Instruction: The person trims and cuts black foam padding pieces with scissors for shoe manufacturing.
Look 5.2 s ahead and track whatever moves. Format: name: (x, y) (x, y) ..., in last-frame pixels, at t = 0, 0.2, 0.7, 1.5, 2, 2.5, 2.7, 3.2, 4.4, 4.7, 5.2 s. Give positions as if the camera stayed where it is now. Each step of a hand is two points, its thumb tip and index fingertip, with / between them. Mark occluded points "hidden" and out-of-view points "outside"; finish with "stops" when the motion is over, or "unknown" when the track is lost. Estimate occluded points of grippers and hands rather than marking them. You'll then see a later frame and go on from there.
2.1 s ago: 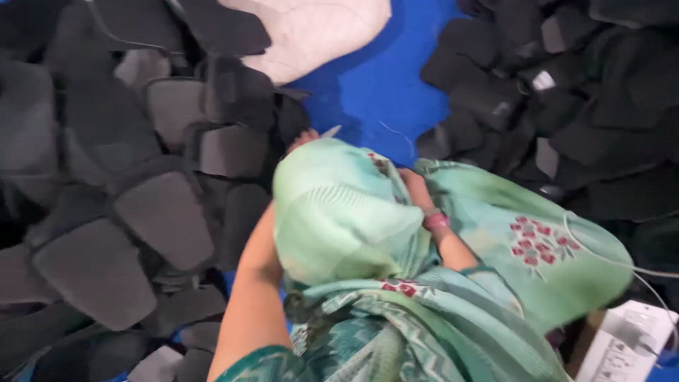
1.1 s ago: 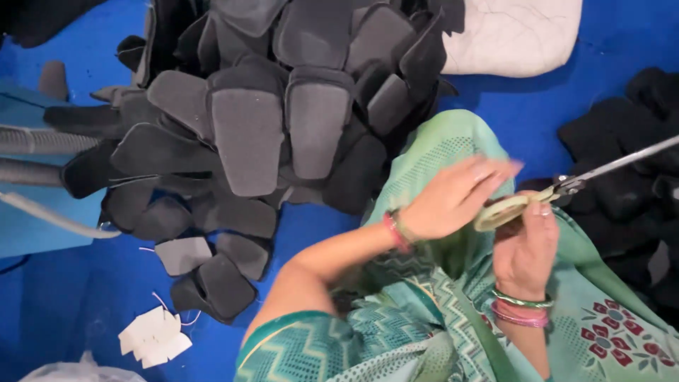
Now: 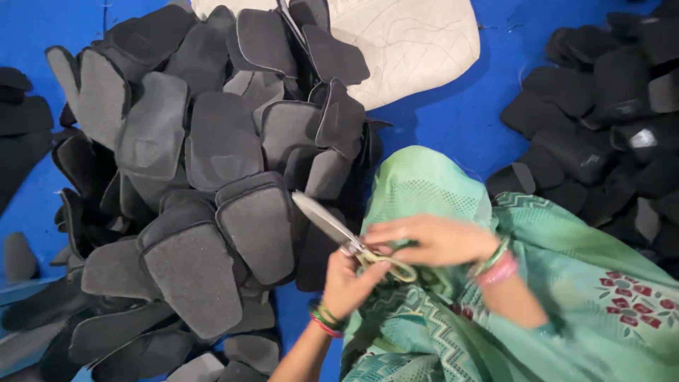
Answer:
scissors with pale yellow handles: (355, 246) (358, 245) (385, 248) (396, 251) (378, 260) (506, 265) (509, 268) (513, 260) (523, 261) (532, 257) (533, 269)
string of black and grey foam pads: (337, 119) (337, 119) (322, 111) (553, 172) (596, 160) (595, 232) (592, 229) (628, 202) (671, 158) outside outside
left hand: (386, 264)/(385, 250) (380, 265)/(370, 249) (379, 267)/(386, 241) (362, 258)/(367, 251) (423, 300)/(423, 278) (479, 315)/(490, 316) (482, 317)/(483, 311) (488, 311)/(501, 309) (493, 311)/(509, 318) (499, 315)/(511, 309) (495, 321)/(503, 318)
right hand: (401, 249)/(376, 229) (331, 128)/(367, 67) (331, 75)/(332, 71) outside outside outside outside (651, 224)/outside outside outside outside

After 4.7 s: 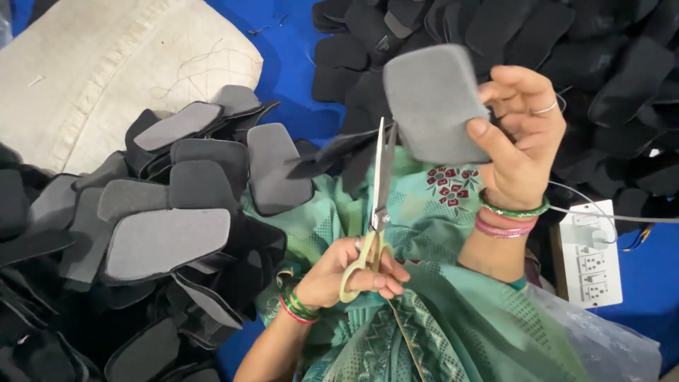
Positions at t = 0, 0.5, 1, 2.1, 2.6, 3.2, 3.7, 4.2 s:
scissors with pale yellow handles: (379, 219) (385, 227) (391, 236) (383, 222) (346, 199) (395, 215) (385, 219) (374, 218)
string of black and grey foam pads: (408, 122) (433, 115) (446, 135) (428, 113) (415, 84) (453, 67) (439, 79) (401, 58)
left hand: (381, 280)/(389, 268) (381, 287)/(389, 279) (387, 289)/(389, 280) (384, 288)/(389, 277) (369, 266)/(372, 257) (378, 276)/(402, 273) (378, 289)/(386, 277) (381, 276)/(389, 263)
right hand: (472, 122)/(501, 78) (505, 114)/(519, 77) (518, 146)/(506, 98) (462, 145)/(447, 90) (435, 110)/(452, 72) (522, 85)/(551, 32) (467, 110)/(439, 37) (464, 55)/(456, 30)

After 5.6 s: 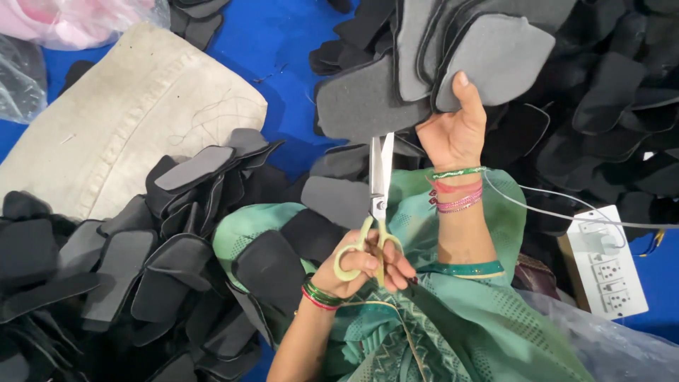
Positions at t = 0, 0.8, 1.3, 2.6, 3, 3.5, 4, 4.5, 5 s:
scissors with pale yellow handles: (379, 207) (378, 208) (372, 219) (371, 226) (376, 195) (382, 213) (363, 203) (341, 205) (372, 200)
string of black and grey foam pads: (393, 95) (346, 106) (390, 92) (384, 85) (388, 101) (404, 115) (406, 138) (372, 122) (395, 84)
left hand: (374, 259)/(391, 254) (397, 258)/(395, 249) (385, 274)/(400, 259) (382, 282)/(393, 264) (377, 253)/(394, 245) (386, 270)/(394, 257) (378, 260)/(382, 247) (375, 260)/(373, 252) (373, 259)/(394, 247)
right hand: (460, 77)/(447, 55) (377, 143)/(372, 102) (432, 81)/(421, 68) (426, 63)/(423, 44) (454, 73)/(446, 59) (453, 60)/(440, 46) (467, 71)/(450, 66) (391, 120)/(387, 92) (440, 80)/(439, 49)

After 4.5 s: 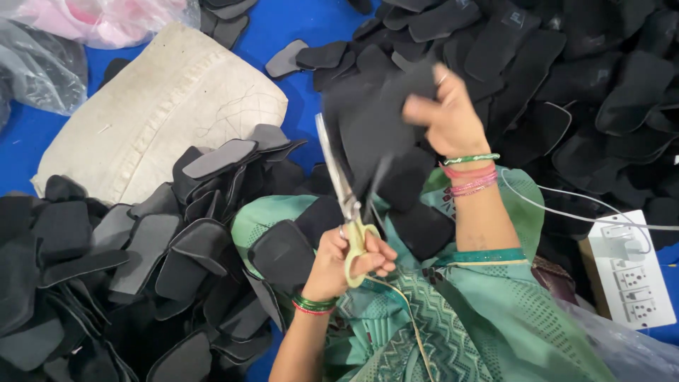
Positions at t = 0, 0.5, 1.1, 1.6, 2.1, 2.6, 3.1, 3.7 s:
scissors with pale yellow handles: (350, 208) (381, 204) (380, 212) (378, 229) (377, 203) (364, 208) (352, 198) (348, 210)
string of black and grey foam pads: (382, 127) (405, 90) (397, 93) (392, 83) (419, 163) (386, 158) (368, 137) (358, 147)
left hand: (383, 263)/(381, 255) (381, 262)/(402, 251) (350, 257)/(382, 266) (339, 264)/(372, 283) (402, 250)/(396, 241) (393, 254)/(392, 248) (358, 252)/(374, 246) (383, 252)/(384, 249)
right hand: (402, 125)/(398, 98) (450, 86)/(449, 56) (445, 51)/(424, 30) (441, 45)/(424, 25) (503, 129)/(455, 115) (397, 149)/(383, 125) (417, 94)/(407, 78) (382, 131)/(384, 100)

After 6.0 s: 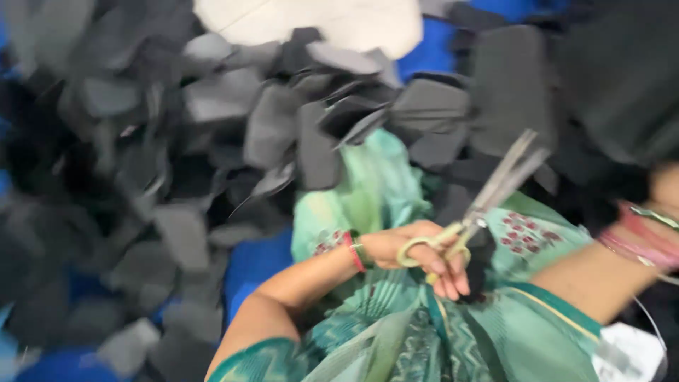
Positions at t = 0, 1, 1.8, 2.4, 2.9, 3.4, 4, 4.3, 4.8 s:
scissors with pale yellow handles: (474, 221) (462, 223) (434, 214) (383, 193) (311, 70) outside (468, 165) (475, 181) (513, 256)
string of black and grey foam pads: (509, 101) (545, 164) (522, 200) (450, 198) (526, 94) (556, 152) (483, 214) (560, 222) (632, 223)
left hand: (440, 269)/(451, 275) (443, 269)/(448, 261) (425, 264)/(427, 255) (387, 228)/(379, 219) (350, 88)/(306, 66) outside (492, 200)/(481, 182) (491, 213)/(484, 192) (473, 283)/(486, 294)
right hand: (652, 114)/outside (546, 187)/(555, 136) (598, 251)/(619, 215) (451, 160)/(454, 152) outside (624, 179)/(624, 163) (454, 236)/(458, 211) (534, 224)/(545, 211) (616, 255)/(639, 224)

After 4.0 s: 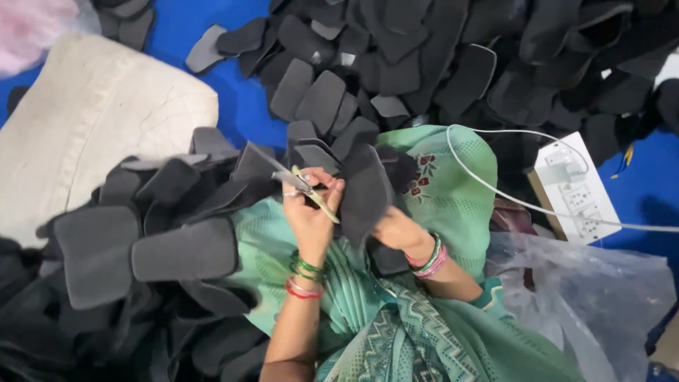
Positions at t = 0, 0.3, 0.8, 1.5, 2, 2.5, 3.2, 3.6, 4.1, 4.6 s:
scissors with pale yellow handles: (300, 184) (318, 187) (387, 220) (355, 207) (345, 199) (339, 230) (357, 214) (356, 233) (331, 216) (338, 255)
string of black and grey foam pads: (361, 191) (405, 147) (427, 115) (394, 120) (402, 101) (355, 180) (364, 90) (374, 199) (328, 98) (326, 189)
left hand: (346, 184)/(323, 184) (355, 194)/(333, 186) (376, 275)/(399, 267) (383, 257)/(382, 246) (345, 254)/(363, 241) (342, 286)/(354, 270) (352, 268)/(376, 252) (367, 271)/(372, 263) (353, 264)/(359, 250) (359, 263)/(357, 252)
right hand: (367, 222)/(355, 197) (388, 171)/(391, 147) (444, 147)/(431, 112) (388, 163)/(374, 145) (431, 135)/(440, 101) (411, 125)/(379, 51) (405, 73)/(393, 57) (467, 124)/(431, 111) (370, 100)/(360, 85) (405, 115)/(363, 121)

